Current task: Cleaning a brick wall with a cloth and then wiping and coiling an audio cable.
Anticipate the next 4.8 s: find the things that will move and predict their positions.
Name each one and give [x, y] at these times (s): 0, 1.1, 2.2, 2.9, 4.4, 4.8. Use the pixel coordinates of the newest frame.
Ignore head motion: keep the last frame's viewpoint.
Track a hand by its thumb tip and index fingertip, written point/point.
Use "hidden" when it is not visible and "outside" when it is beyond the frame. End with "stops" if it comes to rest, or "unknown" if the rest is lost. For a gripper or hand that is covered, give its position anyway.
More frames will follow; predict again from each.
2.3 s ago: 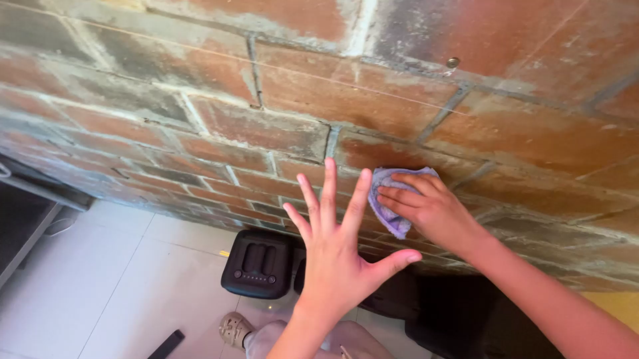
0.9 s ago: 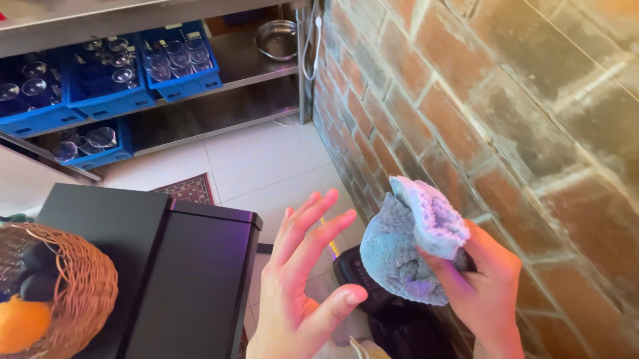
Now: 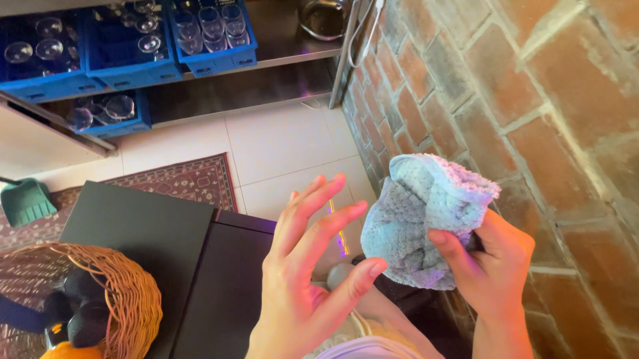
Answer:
light blue cleaning cloth: [424, 219] [273, 83] [207, 133] [157, 139] [15, 255] outside
left hand: [382, 264]/[358, 208] [200, 133]/[157, 113] [183, 165]/[126, 159] [135, 156]/[56, 164] outside outside
right hand: [431, 228]/[448, 208] [275, 76]/[292, 80] [228, 119]/[189, 116] [161, 122]/[150, 126] outside outside

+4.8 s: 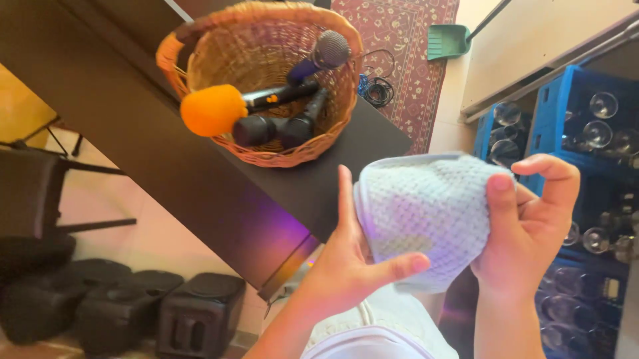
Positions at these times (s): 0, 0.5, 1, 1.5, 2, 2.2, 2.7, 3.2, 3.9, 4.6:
light blue cleaning cloth: [424, 219] [454, 190] [468, 190] [490, 188] [481, 69] [455, 20] outside outside outside outside
left hand: [415, 257]/[337, 174] [447, 248]/[450, 173] [426, 229]/[426, 206] [463, 179]/[436, 159] [437, 30]/[402, 27] outside outside outside outside outside
right hand: [498, 183]/[522, 182] [449, 235]/[479, 160] [484, 216]/[491, 187] [512, 168]/[502, 151] [534, 12]/[455, 35] outside/[443, 10] outside outside outside outside

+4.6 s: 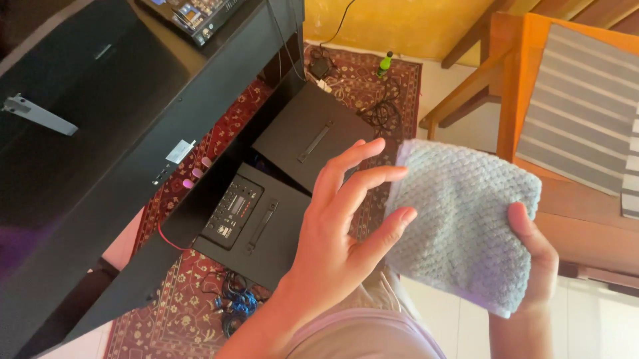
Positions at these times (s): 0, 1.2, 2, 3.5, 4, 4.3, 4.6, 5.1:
light blue cleaning cloth: [464, 224] [417, 242] [466, 183] [399, 93] [370, 72] [368, 113] [361, 107] [359, 108]
black audio cable: [280, 45] [280, 45] [280, 45] [280, 45] [280, 45] [280, 45] [280, 45] [319, 85]
left hand: [411, 217]/[400, 176] [390, 351]/[362, 318] [501, 234]/[472, 210] [394, 195]/[371, 191] [354, 170]/[330, 184] [347, 149]/[326, 165] [303, 154]/[276, 172] [346, 159]/[358, 163]
right hand: [523, 207]/[483, 182] [456, 214]/[403, 199] [498, 144]/[443, 156] [416, 54]/[384, 66] [372, 44]/[348, 55] [361, 83]/[347, 105] [351, 75]/[346, 106] [357, 86]/[349, 116]

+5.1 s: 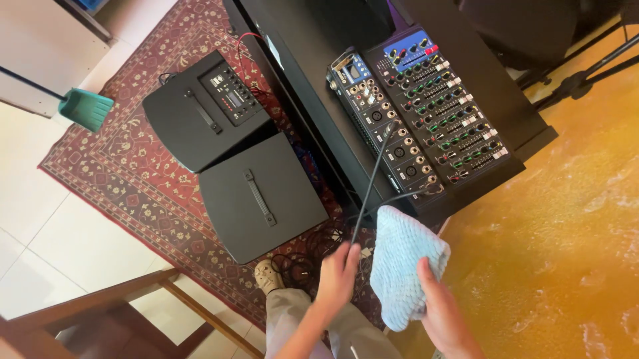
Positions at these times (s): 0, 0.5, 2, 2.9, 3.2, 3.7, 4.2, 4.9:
light blue cleaning cloth: [405, 264] [368, 207] [325, 260] [328, 244] [286, 290] [247, 274] [287, 221] [323, 227]
black audio cable: [364, 204] [366, 216] [324, 237] [316, 261] [287, 270] [232, 264] [275, 235] [318, 254]
left hand: [356, 247]/[353, 260] [349, 291]/[356, 279] [323, 331]/[333, 349] [304, 341]/outside [288, 329]/[303, 342] [234, 301]/[241, 326] [264, 296]/[278, 316] [312, 322]/[324, 338]
right hand: [427, 263]/[400, 254] [397, 186]/[365, 182] [331, 234]/[323, 222] [333, 216]/[326, 206] [288, 282]/[289, 264] [248, 269]/[247, 255] [295, 204]/[291, 184] [325, 209]/[317, 198]

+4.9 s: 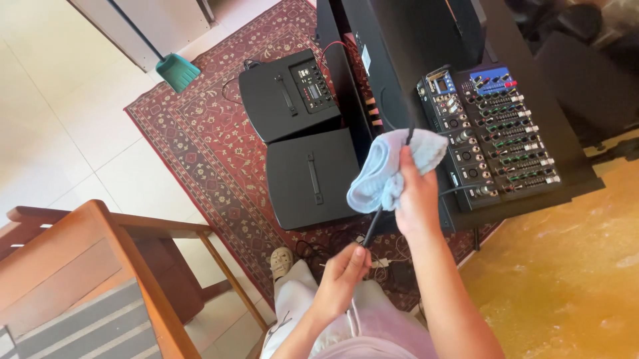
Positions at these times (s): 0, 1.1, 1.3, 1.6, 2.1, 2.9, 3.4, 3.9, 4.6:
light blue cleaning cloth: [394, 170] [340, 200] [346, 201] [378, 193] [387, 195] [379, 200] [384, 194] [396, 191] [388, 185]
black audio cable: [394, 179] [349, 171] [356, 175] [396, 179] [403, 183] [395, 192] [396, 188] [406, 179] [395, 180]
left hand: [361, 249]/[366, 268] [321, 216]/[328, 227] [321, 225]/[323, 236] [314, 224]/[316, 239] [322, 235]/[322, 253] [326, 237]/[321, 249] [328, 245]/[324, 263] [330, 250]/[324, 266] [321, 250]/[317, 270]
right hand: [404, 151]/[395, 147] [336, 199]/[337, 188] [347, 194]/[344, 184] [391, 183]/[391, 170] [391, 186]/[391, 174] [387, 196]/[385, 180] [392, 184]/[393, 165] [412, 177]/[393, 170] [403, 167]/[394, 156]

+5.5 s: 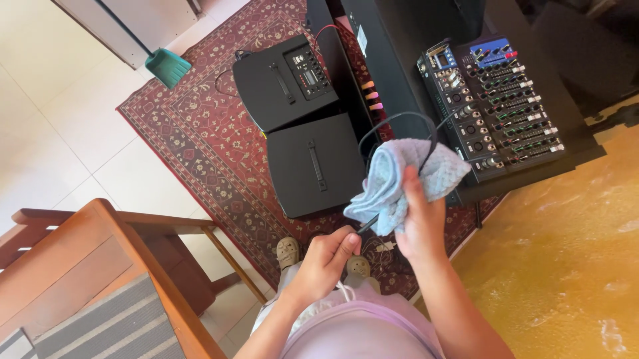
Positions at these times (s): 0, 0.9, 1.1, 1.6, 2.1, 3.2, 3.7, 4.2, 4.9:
light blue cleaning cloth: [404, 182] [368, 202] [380, 196] [356, 218] [370, 238] [338, 263] [357, 248] [353, 253] [358, 239]
black audio cable: [424, 162] [380, 178] [396, 171] [363, 199] [375, 218] [345, 245] [365, 239] [359, 248] [366, 227]
left hand: [355, 236]/[353, 253] [355, 233]/[357, 250] [356, 245]/[356, 264] [348, 251]/[354, 266] [356, 265]/[358, 275] [316, 318]/[325, 328] [331, 333]/[335, 340] [338, 336]/[343, 342] [337, 327]/[343, 339]
right hand: [415, 171]/[402, 154] [360, 194]/[356, 177] [378, 182]/[371, 167] [349, 214]/[344, 197] [360, 244]/[356, 212] [328, 263]/[321, 236] [349, 247]/[342, 221] [349, 256]/[342, 229] [356, 237]/[346, 215]

